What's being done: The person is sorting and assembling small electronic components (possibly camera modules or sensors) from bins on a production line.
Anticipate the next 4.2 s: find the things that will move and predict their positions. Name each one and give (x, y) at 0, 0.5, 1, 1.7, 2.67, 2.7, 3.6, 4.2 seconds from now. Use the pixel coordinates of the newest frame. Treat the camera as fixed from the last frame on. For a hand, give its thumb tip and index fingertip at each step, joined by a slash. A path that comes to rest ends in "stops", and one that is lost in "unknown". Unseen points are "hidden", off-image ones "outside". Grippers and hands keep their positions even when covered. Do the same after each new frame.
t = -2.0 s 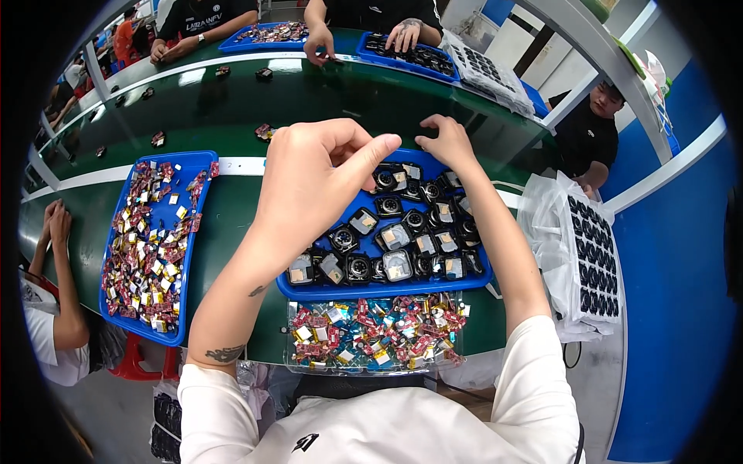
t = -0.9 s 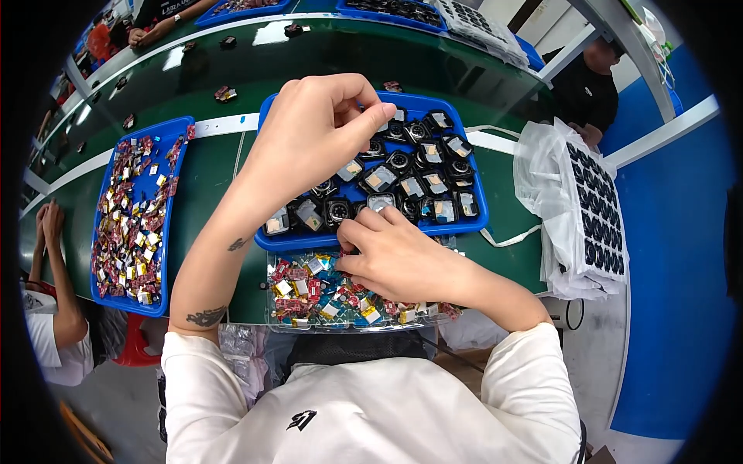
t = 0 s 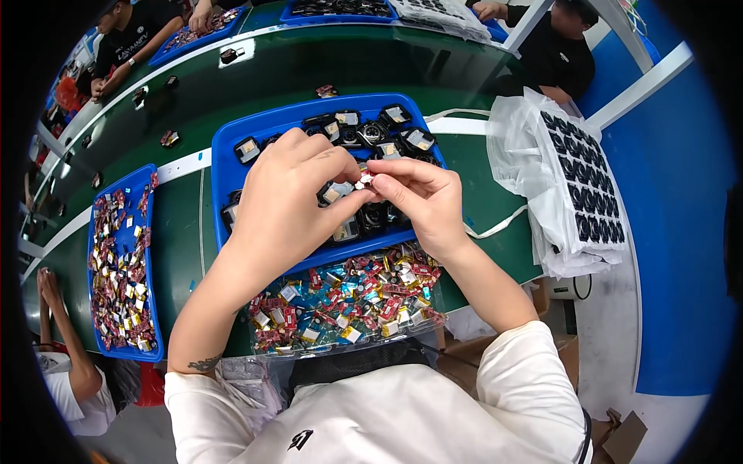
red circuit board with battery: (365, 180) (365, 195) (365, 201) (337, 192) (332, 177) (326, 173) (309, 161) (331, 190)
black camera housing: hidden hidden hidden hidden hidden hidden (360, 173) (367, 189)
left hand: (354, 191)/(352, 176) (349, 194)/(344, 189) (348, 189)/(336, 179) (344, 187)/(341, 181) (362, 193)/(356, 195) (356, 185)/(350, 189) (343, 172)/(338, 174) (349, 188)/(344, 184)
right hand: (379, 181)/(368, 163) (372, 192)/(370, 181) (373, 190)/(367, 178) (367, 194)/(363, 168) (377, 193)/(374, 194) (370, 210)/(373, 208) (354, 223)/(368, 206) (361, 199)/(349, 166)

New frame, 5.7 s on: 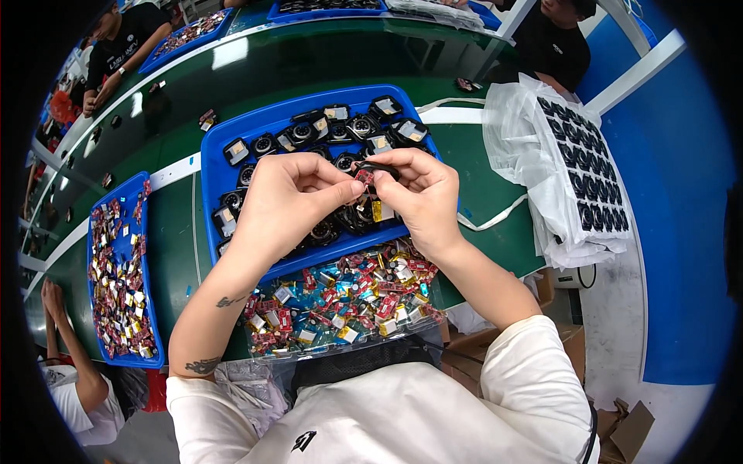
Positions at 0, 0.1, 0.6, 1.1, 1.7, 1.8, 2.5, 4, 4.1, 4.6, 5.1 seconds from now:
red circuit board with battery: (366, 180) (364, 177) (358, 171) (328, 82) (219, 111) stops
black camera housing: (378, 169) (378, 170) (352, 162) (322, 79) (235, 105) (217, 113) stops
red circuit board with battery: hidden hidden hidden hidden hidden hidden (336, 234) (336, 213) (337, 215) (325, 178) (318, 198)
left hand: (357, 186)/(352, 186) (355, 184)/(348, 184) (348, 171)/(342, 169) (322, 77)/(307, 80) (323, 106)/(319, 99) (326, 146)/(324, 138) (309, 200)/(310, 189) (331, 218)/(327, 203) (332, 219)/(332, 204) (313, 198)/(331, 169) (311, 203)/(312, 186)
right hand: (375, 176)/(369, 157) (374, 176)/(368, 157) (375, 166)/(366, 147) (356, 228)/(324, 221) (343, 283)/(347, 269) (339, 281)/(344, 271) (346, 244)/(341, 236) (354, 208)/(350, 199) (358, 202)/(349, 195) (393, 178)/(389, 186) (371, 182)/(355, 180)

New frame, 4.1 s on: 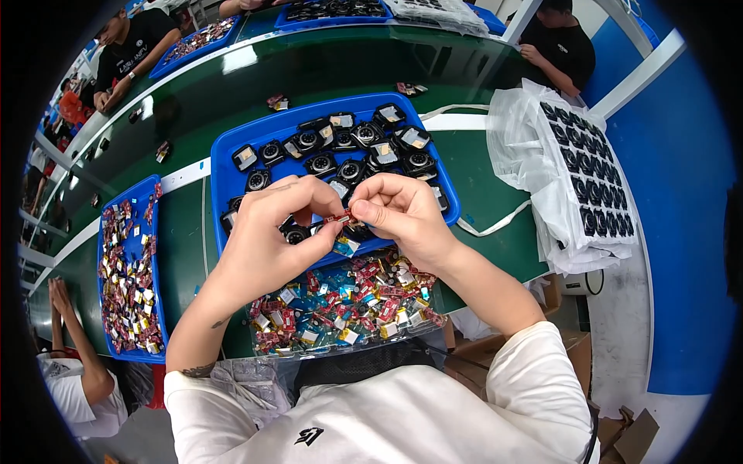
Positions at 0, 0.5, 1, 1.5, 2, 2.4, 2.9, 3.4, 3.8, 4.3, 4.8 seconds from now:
red circuit board with battery: (339, 220) (327, 185) (320, 204) (308, 222) (310, 223) (274, 190) (255, 188) (235, 190) (240, 178) (248, 173) (252, 163)
black camera housing: hidden hidden hidden hidden hidden hidden hidden (328, 160) (314, 155) (296, 148) (286, 146)
left hand: (334, 224)/(334, 210) (315, 204)/(333, 176) (313, 208)/(314, 192) (329, 228)/(325, 223) (330, 222)/(328, 221) (296, 187)/(295, 189) (283, 183)/(281, 186) (275, 181)/(273, 186) (276, 167)/(278, 173) (275, 161)/(278, 166) (270, 150)/(275, 158)
right hand: (359, 207)/(351, 201) (394, 185)/(390, 193) (372, 188)/(357, 186) (356, 211)/(348, 211) (356, 216)/(354, 215) (342, 289)/(333, 289) (334, 301)/(320, 291) (344, 196)/(314, 176) (313, 185)/(308, 165) (298, 153)/(301, 128) (285, 154)/(280, 127)

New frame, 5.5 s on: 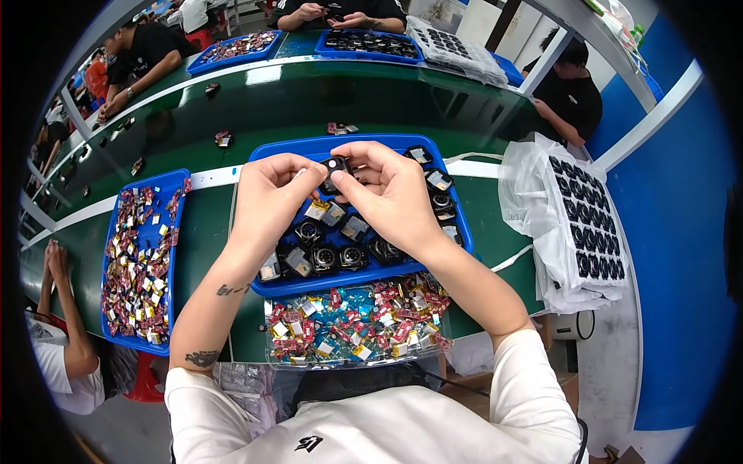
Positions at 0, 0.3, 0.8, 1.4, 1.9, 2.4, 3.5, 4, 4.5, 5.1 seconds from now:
red circuit board with battery: (311, 191) (324, 194) (341, 167) (334, 165) (400, 127) (433, 138) (327, 126) stops
black camera housing: (336, 169) (342, 167) (360, 161) (354, 162) (412, 125) (437, 137) (324, 128) stops
red circuit board with battery: hidden hidden hidden hidden hidden hidden (332, 229) (359, 198) (363, 192) (335, 199)
left hand: (322, 170)/(323, 176) (327, 169)/(328, 174) (339, 173)/(340, 177) (334, 174)/(326, 166) (340, 174)/(337, 174) (307, 160)/(309, 163) (323, 188)/(320, 194) (343, 205)/(335, 198) (350, 212)/(344, 204) (359, 204)/(356, 200)
right hand: (336, 173)/(333, 155) (339, 167)/(339, 156) (355, 157)/(355, 145) (350, 167)/(352, 153) (408, 123)/(407, 117) (436, 132)/(435, 134) (347, 240)/(343, 209) (376, 205)/(384, 186) (383, 197)/(376, 180) (377, 198)/(374, 178)

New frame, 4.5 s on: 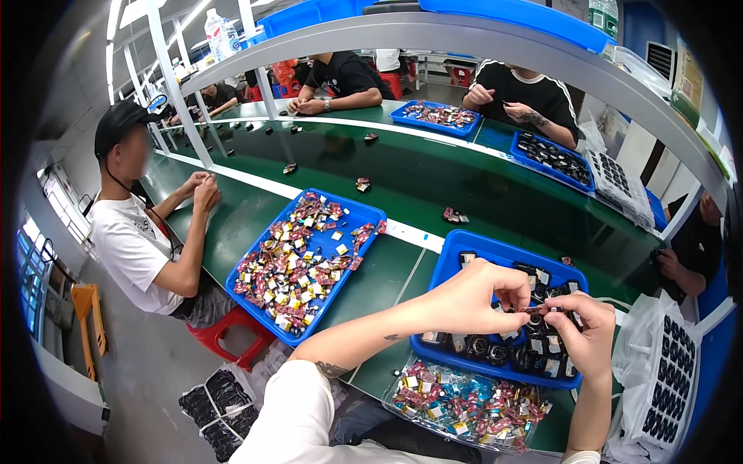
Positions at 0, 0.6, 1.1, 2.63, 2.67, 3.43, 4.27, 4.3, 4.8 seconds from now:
red circuit board with battery: (536, 310) (514, 308) (511, 305) (503, 298) (503, 299) (505, 295) (546, 300) stops
black camera housing: hidden hidden hidden hidden hidden (543, 315) (566, 301) (568, 302) (569, 307)
left hand: (523, 321)/(521, 314) (532, 318)/(528, 313) (536, 317)/(535, 318) (531, 314)/(527, 314) (531, 313)/(527, 314) (531, 303)/(527, 305) (517, 294)/(514, 293) stops
right hand: (547, 318)/(548, 304) (543, 318)/(548, 303) (548, 324)/(551, 319) (501, 358)/(502, 340) (502, 358)/(502, 341) (538, 320)/(543, 305) (534, 297)/(537, 283) (533, 299)/(535, 281) (527, 310)/(528, 283)

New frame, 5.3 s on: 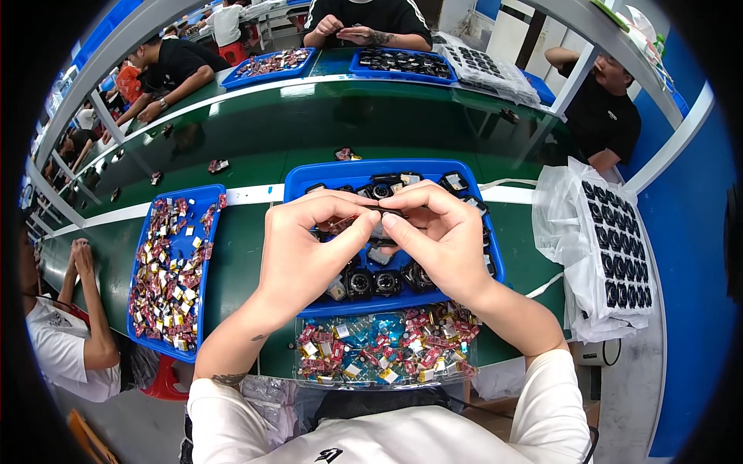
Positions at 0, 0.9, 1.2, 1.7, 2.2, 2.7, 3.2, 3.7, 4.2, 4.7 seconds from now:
red circuit board with battery: (342, 224) (376, 217) (344, 215) (328, 225) (386, 174) (453, 152) (366, 164) (366, 164) (366, 164) hidden
black camera housing: (382, 212) (391, 209) (350, 208) (316, 224) (384, 165) (456, 149) (361, 166) (361, 166) (361, 166) hidden
red circuit board with battery: hidden hidden hidden hidden hidden hidden hidden hidden (350, 285) (380, 189)
left hand: (370, 218)/(370, 211) (383, 228)/(383, 228) (386, 229)/(383, 222) (397, 216)/(382, 215) (356, 192)/(352, 198) (265, 137)/(280, 176) (300, 157)/(305, 175) (332, 167)/(337, 201) (360, 203)/(354, 211) (363, 221)/(361, 200)
right hand: (388, 221)/(383, 204) (404, 215)/(421, 204) (401, 218)/(419, 206) (412, 213)/(433, 202) (427, 166)/(423, 153) (458, 147)/(457, 145) (384, 200)/(380, 192) (356, 358)/(341, 345) (368, 271)/(357, 245) (383, 206)/(373, 161)

